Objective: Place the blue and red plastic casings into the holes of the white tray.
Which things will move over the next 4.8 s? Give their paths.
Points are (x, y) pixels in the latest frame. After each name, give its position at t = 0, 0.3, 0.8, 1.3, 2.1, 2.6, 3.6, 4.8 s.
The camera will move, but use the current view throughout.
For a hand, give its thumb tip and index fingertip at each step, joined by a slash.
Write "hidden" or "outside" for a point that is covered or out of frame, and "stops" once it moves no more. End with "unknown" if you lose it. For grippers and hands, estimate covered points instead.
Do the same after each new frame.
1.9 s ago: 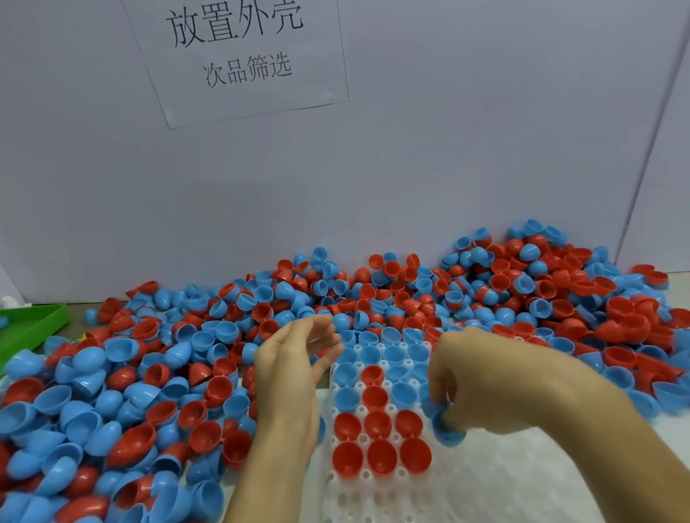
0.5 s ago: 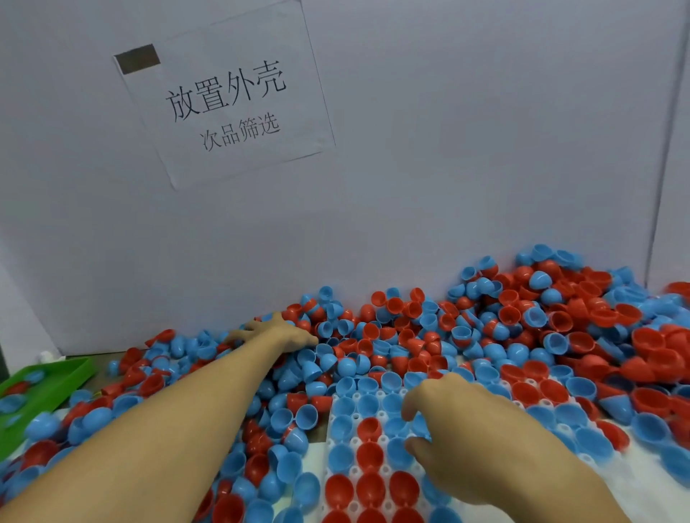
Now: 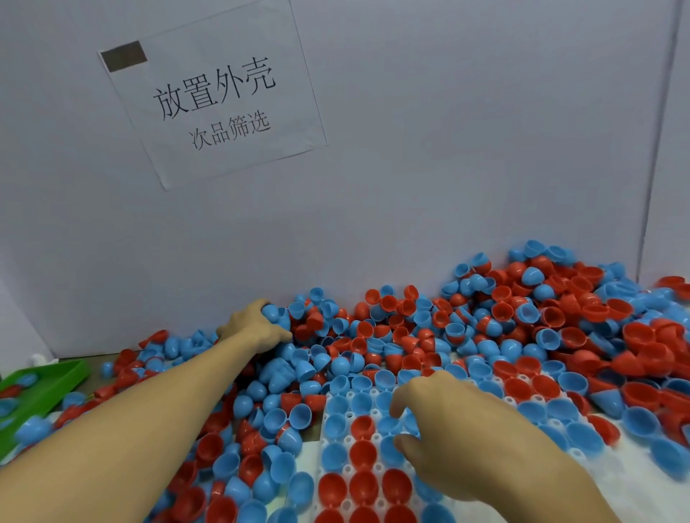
handful of red and blue casings: (272, 319) (261, 314) (231, 302) (252, 384) (274, 407) (271, 406) (308, 412) (334, 416)
blue plastic casing: hidden hidden hidden hidden (345, 381) (325, 406) (467, 469) outside
blue plastic casing: hidden hidden hidden hidden (325, 374) (319, 370) (454, 442) hidden
red plastic casing: hidden hidden hidden (279, 392) (285, 420) (282, 417) (328, 440) (367, 441)
red plastic casing: hidden hidden hidden (254, 378) (265, 403) (263, 402) (304, 414) (341, 422)
left hand: (292, 335)/(271, 309) (277, 334)/(261, 304) (247, 306)/(241, 296) (267, 368)/(259, 370) (287, 388)/(283, 387) (282, 383)/(270, 387) (315, 380)/(306, 390) (354, 389)/(349, 385)
right hand: (387, 430)/(389, 413) (384, 428)/(387, 413) (382, 426)/(374, 396) (330, 383)/(326, 360) (365, 351)/(362, 358) (351, 390)/(347, 367) (466, 441)/(458, 439) (376, 415)/(371, 403)

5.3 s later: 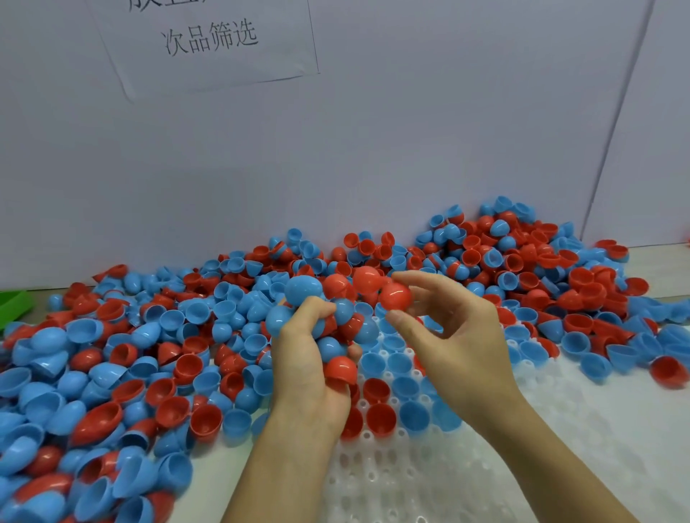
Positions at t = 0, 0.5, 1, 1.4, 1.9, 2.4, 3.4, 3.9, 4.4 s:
handful of red and blue casings: (327, 318) (326, 322) (331, 322) (331, 324) (351, 322) (368, 328) (351, 322) (326, 315) (326, 312)
red plastic casing: (395, 298) (360, 325) (440, 327) (476, 411) stops
red plastic casing: (368, 281) (359, 290) (437, 300) (461, 383) stops
left hand: (342, 302)/(334, 299) (351, 307)/(349, 303) (349, 305)/(341, 298) (354, 308)/(345, 297) (368, 309)/(366, 290) (387, 318)/(396, 297) (371, 306)/(381, 299) (338, 295)/(344, 289) (337, 293)/(351, 284)
right hand: (384, 315)/(387, 279) (363, 322)/(364, 300) (438, 318)/(428, 309) (468, 400)/(449, 391) (422, 307)/(409, 308) (413, 305)/(403, 299) (431, 283)/(411, 289) (390, 316)/(384, 283) (384, 304)/(382, 280)

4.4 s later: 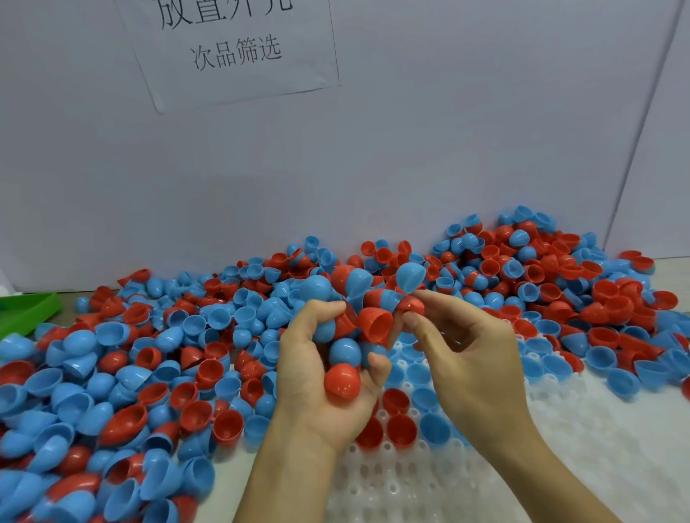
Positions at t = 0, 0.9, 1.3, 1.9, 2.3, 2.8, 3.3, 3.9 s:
handful of red and blue casings: (350, 321) (298, 316) (273, 328) (307, 321) (314, 321) (318, 316) (318, 317) (301, 318)
red plastic casing: (410, 308) (421, 366) (79, 116) hidden hidden hidden hidden hidden
red plastic casing: (375, 325) (322, 320) (297, 328) (323, 327) (338, 326) (366, 315) (366, 326) (366, 340)
red plastic casing: hidden hidden hidden hidden hidden (337, 325) (339, 330) (352, 317)
left hand: (361, 303)/(374, 294) (312, 301)/(317, 295) (292, 309)/(290, 309) (313, 309)/(317, 312) (333, 306)/(345, 300) (328, 297)/(335, 290) (329, 300)/(340, 292) (309, 299)/(310, 292)
right hand: (407, 314)/(405, 291) (418, 362)/(403, 359) (235, 259)/(212, 143) (360, 330)/(334, 335) (343, 338)/(341, 322) (370, 314)/(365, 307) (363, 347)/(347, 332) (373, 329)/(357, 314)

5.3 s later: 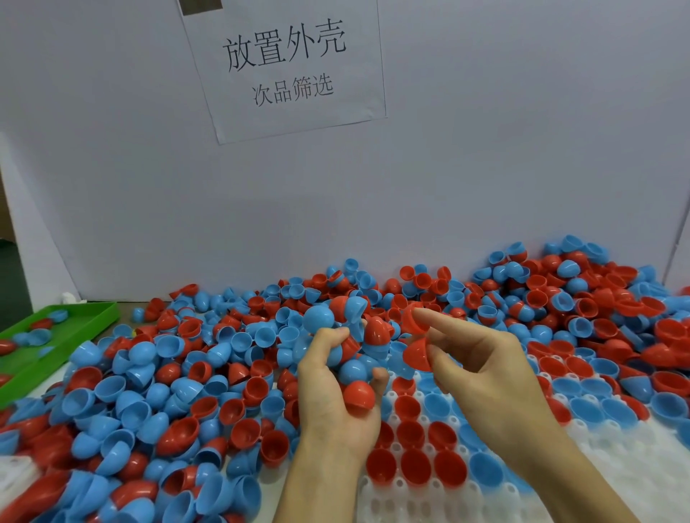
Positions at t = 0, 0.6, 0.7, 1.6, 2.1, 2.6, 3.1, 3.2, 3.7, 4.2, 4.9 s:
handful of red and blue casings: (349, 343) (351, 344) (350, 344) (367, 347) (379, 349) (382, 352) (391, 353) (389, 352) stops
red plastic casing: (418, 355) (412, 357) (414, 357) (597, 476) hidden hidden hidden hidden hidden hidden (597, 476)
red plastic casing: (415, 320) (417, 320) (419, 320) (571, 438) hidden hidden hidden hidden hidden hidden hidden
red plastic casing: (376, 332) (377, 333) (377, 332) (399, 339) (422, 339) (424, 346) (461, 335) (465, 331) (478, 330) (443, 364) (514, 365)
red plastic casing: hidden hidden hidden hidden hidden hidden (435, 345) (433, 337) (450, 314) (413, 361) (486, 341)
left hand: (360, 327)/(353, 320) (362, 327)/(359, 326) (361, 327)/(358, 326) (375, 330)/(369, 326) (394, 335)/(395, 328) (400, 337)/(400, 327) (406, 339)/(406, 330) (401, 336)/(402, 330) (399, 336)/(395, 329) (401, 339)/(406, 334) (392, 335)/(395, 327)
right hand: (420, 348)/(406, 311) (406, 350)/(408, 306) (411, 349)/(409, 308) (579, 457)/(547, 433) (419, 377)/(419, 327) (424, 369)/(423, 342) (453, 320)/(441, 310) (463, 317)/(448, 306) (477, 312)/(465, 317) (430, 353)/(433, 358) (493, 372)/(505, 349)

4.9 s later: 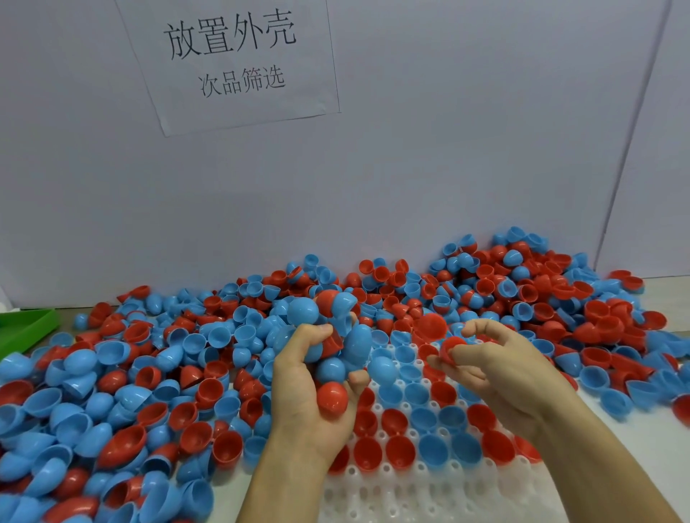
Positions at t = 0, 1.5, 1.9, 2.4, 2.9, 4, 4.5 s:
handful of red and blue casings: (332, 345) (350, 345) (351, 346) (350, 346) (355, 349) (352, 349) (335, 350)
red plastic casing: (453, 349) (521, 353) (563, 443) stops
red plastic casing: (430, 328) (510, 332) (540, 412) stops
blue plastic casing: hidden hidden hidden hidden hidden (441, 343) (257, 239)
left hand: (341, 327)/(343, 320) (362, 331)/(357, 323) (357, 331)/(355, 320) (355, 330)/(354, 315) (363, 333)/(365, 320) (364, 333)/(366, 320) (357, 332)/(361, 321)
right hand: (440, 357)/(452, 335) (515, 345)/(501, 342) (553, 425)/(520, 409) (549, 424)/(526, 404) (450, 327)/(438, 313) (434, 328)/(431, 337) (369, 312)/(377, 210)

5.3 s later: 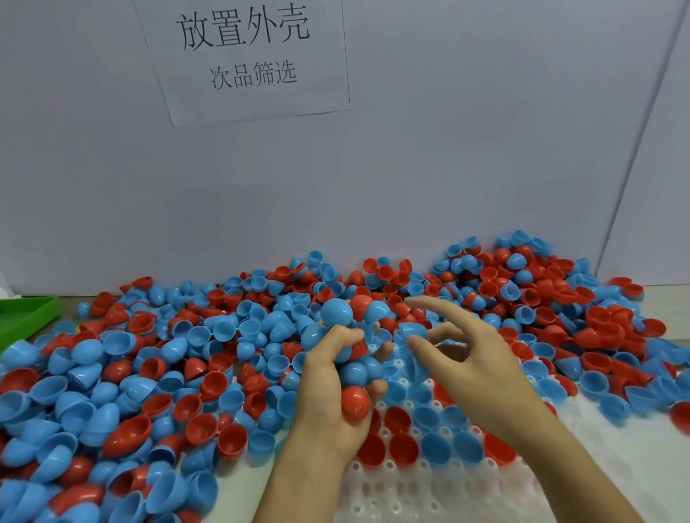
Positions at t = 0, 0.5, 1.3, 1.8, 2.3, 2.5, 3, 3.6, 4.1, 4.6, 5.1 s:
handful of red and blue casings: (354, 348) (358, 349) (335, 341) (331, 340) (342, 345) (348, 347) (360, 349) (378, 359) (381, 360) (382, 364) (354, 344)
blue plastic casing: (412, 335) (404, 340) (417, 368) (436, 365) (584, 391) (621, 431) (595, 444) stops
blue plastic casing: hidden hidden (409, 354) (436, 341) (568, 361) (600, 396) (571, 414) stops
blue plastic casing: hidden hidden hidden hidden hidden hidden hidden (434, 320) (414, 351) (409, 360) (447, 336)
blue plastic casing: hidden hidden hidden hidden hidden hidden hidden hidden (419, 326) (408, 331) (443, 309)
left hand: (372, 335)/(375, 324) (380, 337)/(385, 326) (353, 329)/(356, 318) (347, 326)/(349, 317) (360, 329)/(358, 314) (368, 331)/(366, 314) (378, 333)/(380, 319) (406, 348)/(413, 345) (409, 348)/(411, 343) (406, 352)/(409, 340) (376, 326)/(381, 320)
right hand: (406, 337)/(400, 309) (405, 340)/(385, 325) (419, 368)/(410, 351) (435, 351)/(432, 353) (562, 387)/(553, 377) (605, 414)/(590, 411) (522, 365)/(500, 344) (428, 312)/(426, 302) (425, 327)/(416, 310) (428, 354)/(408, 331) (469, 327)/(444, 307)

